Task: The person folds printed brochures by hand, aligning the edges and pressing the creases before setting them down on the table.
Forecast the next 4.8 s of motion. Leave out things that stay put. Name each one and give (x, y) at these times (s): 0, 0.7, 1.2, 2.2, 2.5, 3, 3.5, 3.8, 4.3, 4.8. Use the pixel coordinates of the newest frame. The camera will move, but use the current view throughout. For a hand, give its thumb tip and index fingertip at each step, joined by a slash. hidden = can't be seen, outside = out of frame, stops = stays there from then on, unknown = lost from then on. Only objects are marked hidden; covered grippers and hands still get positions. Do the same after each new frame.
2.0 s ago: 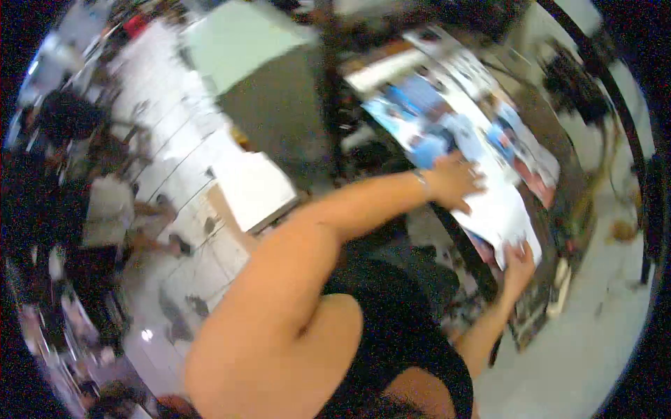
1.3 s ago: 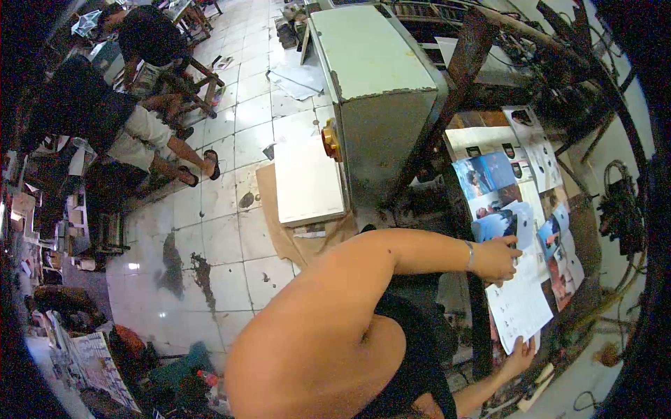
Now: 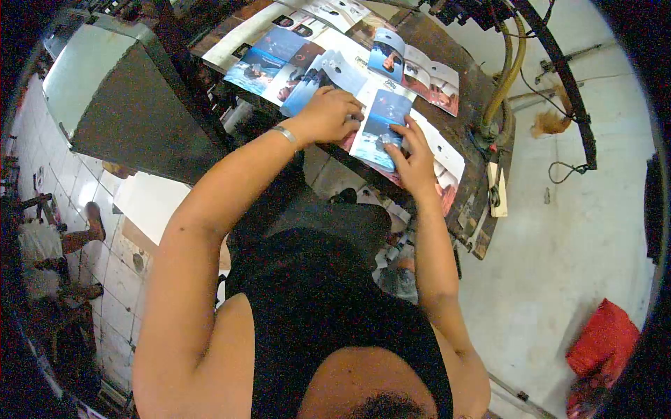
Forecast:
printed photo brochure: (382, 128) (380, 128) (379, 129) (380, 130) (382, 128) (386, 131) (394, 136) stops
left hand: (355, 138)/(357, 119) (355, 143)/(357, 119) (354, 143)/(357, 120) (354, 142)/(359, 119) (350, 141)/(366, 115) (353, 144)/(370, 138) (356, 145)/(380, 146) stops

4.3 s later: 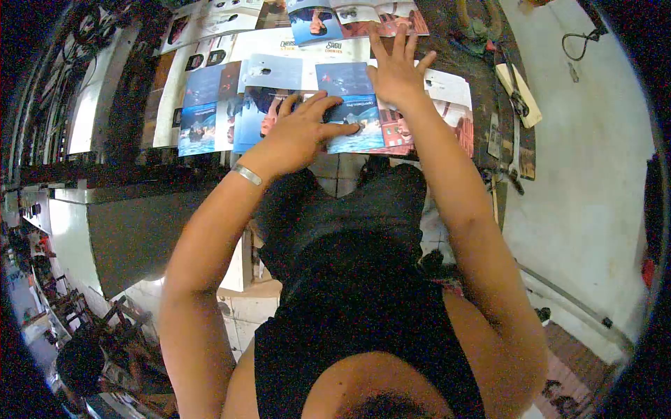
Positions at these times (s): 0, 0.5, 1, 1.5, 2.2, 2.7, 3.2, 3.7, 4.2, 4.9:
printed photo brochure: (360, 108) (361, 106) (370, 105) (368, 105) (347, 105) stops
left hand: (321, 142)/(357, 130) (325, 138)/(354, 129) (324, 135)/(342, 113) (322, 139)/(334, 112) (323, 139)/(321, 107) (322, 134)/(319, 106) (323, 137)/(319, 109) (324, 139)/(323, 109) (324, 139)/(320, 100) (324, 143)/(328, 124)
right hand: (368, 65)/(370, 25) (385, 140)/(381, 89) (414, 128)/(441, 101) (399, 126)/(432, 88) (365, 132)/(348, 113) (360, 138)/(341, 116) stops

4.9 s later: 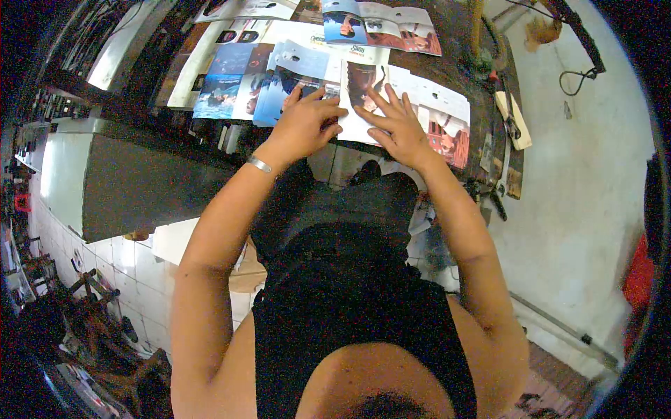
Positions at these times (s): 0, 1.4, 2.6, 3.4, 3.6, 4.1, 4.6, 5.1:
printed photo brochure: (363, 102) (361, 106) (361, 111) (378, 142) (376, 145) (351, 116) (254, 52) (222, 38)
left hand: (337, 129)/(343, 114) (340, 125)/(372, 112) (349, 136)/(363, 118) (369, 170)/(375, 128) (366, 172)/(371, 127) (336, 154)/(335, 101) (242, 85)/(214, 42) (209, 59)/(218, 37)

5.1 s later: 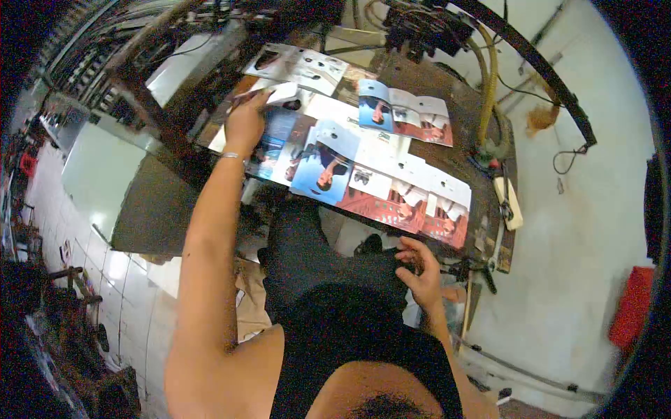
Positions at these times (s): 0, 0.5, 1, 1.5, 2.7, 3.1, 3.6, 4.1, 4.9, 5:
printed photo brochure: (365, 178) (365, 178) (365, 178) (365, 178) (399, 195) (415, 201) (417, 217) (401, 220) (427, 239) (434, 238)
left hand: (257, 116)/(268, 98) (297, 134)/(294, 114) (321, 181)/(313, 147) (324, 176)/(310, 146) (347, 214)/(351, 176) (355, 216)/(363, 205) (377, 220)/(388, 213) (385, 236)/(400, 227) (398, 253)/(418, 242) (401, 256)/(420, 244)
right hand: (394, 272)/(403, 240) (415, 255)/(423, 237) (421, 230)/(435, 216) (414, 225)/(430, 214) (432, 206)/(437, 193) (457, 204)/(461, 185) (391, 228)/(424, 192) (396, 231)/(415, 211) (416, 228)/(431, 210) (418, 232)/(430, 219)

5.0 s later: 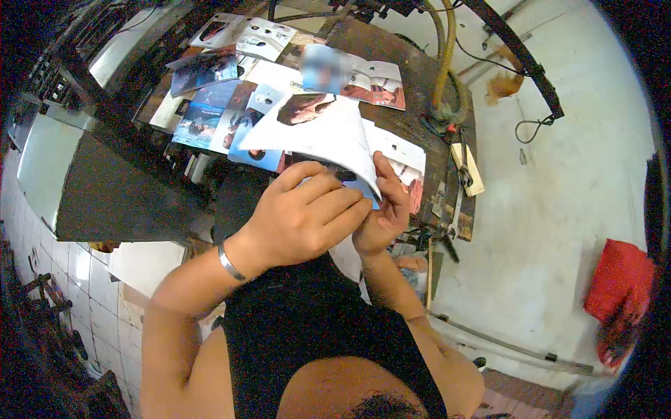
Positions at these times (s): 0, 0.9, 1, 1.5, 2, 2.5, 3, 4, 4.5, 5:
printed photo brochure: (325, 139) (323, 140) (320, 142) (320, 142) (321, 148) (322, 143) (322, 142) (336, 157) (335, 126) (296, 109)
left hand: (344, 218)/(365, 204) (349, 221)/(370, 205) (350, 221)/(372, 204) (351, 221)/(371, 205) (351, 222)/(371, 204) (352, 223)/(370, 204) (352, 221)/(368, 204) (330, 210)/(358, 184) (293, 146)/(312, 107) (224, 64)/(169, 45)
right hand: (364, 193)/(377, 178) (373, 205)/(379, 189) (371, 207)/(378, 191) (372, 207)/(376, 193) (375, 207)/(378, 199) (372, 200)/(376, 201) (373, 207)/(373, 198) (367, 215)/(374, 219) (382, 204)/(415, 167) (343, 195)/(355, 166)

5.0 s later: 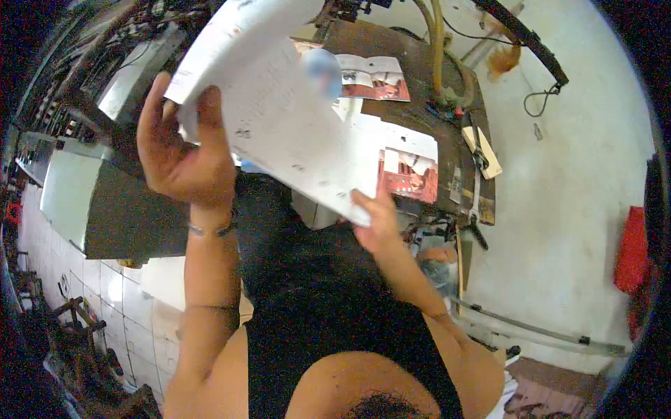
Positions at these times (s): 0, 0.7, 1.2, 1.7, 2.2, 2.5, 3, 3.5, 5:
printed photo brochure: (288, 115) (349, 142) (354, 142) (356, 137) (343, 139) (339, 141) (334, 142) (335, 142) (328, 141)
left hand: (209, 88)/(160, 80) (337, 186)/(367, 169) (322, 176)/(328, 136) (318, 163)/(321, 143) (322, 166)/(325, 146) (322, 167)/(324, 147) (320, 167)/(320, 145) (321, 165)/(323, 142) (317, 165)/(312, 137)
right hand: (351, 191)/(362, 161) (379, 167)/(404, 124) (384, 162)/(402, 134) (382, 164)/(395, 134) (368, 166)/(369, 142) (362, 173)/(363, 149) (360, 181)/(357, 153) (359, 183)/(354, 139) (360, 184)/(341, 157)

